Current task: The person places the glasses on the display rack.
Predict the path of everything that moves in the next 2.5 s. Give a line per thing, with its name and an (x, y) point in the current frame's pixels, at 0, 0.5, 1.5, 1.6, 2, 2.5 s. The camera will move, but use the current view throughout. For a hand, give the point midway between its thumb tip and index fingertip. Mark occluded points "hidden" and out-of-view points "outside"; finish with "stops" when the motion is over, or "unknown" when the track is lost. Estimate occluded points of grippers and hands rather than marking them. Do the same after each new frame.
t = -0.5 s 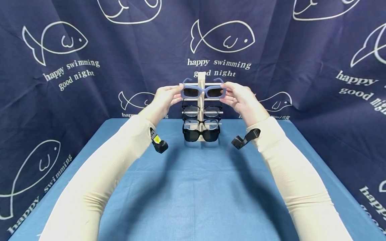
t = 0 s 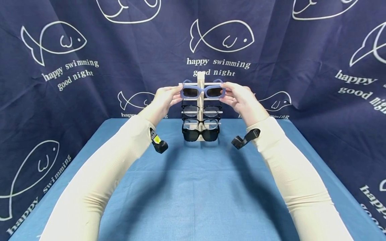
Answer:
left hand: (185, 86) (182, 86) (174, 91) (172, 91) (169, 97) (170, 104)
right hand: (226, 84) (227, 84) (233, 87) (233, 88) (232, 90) (235, 95)

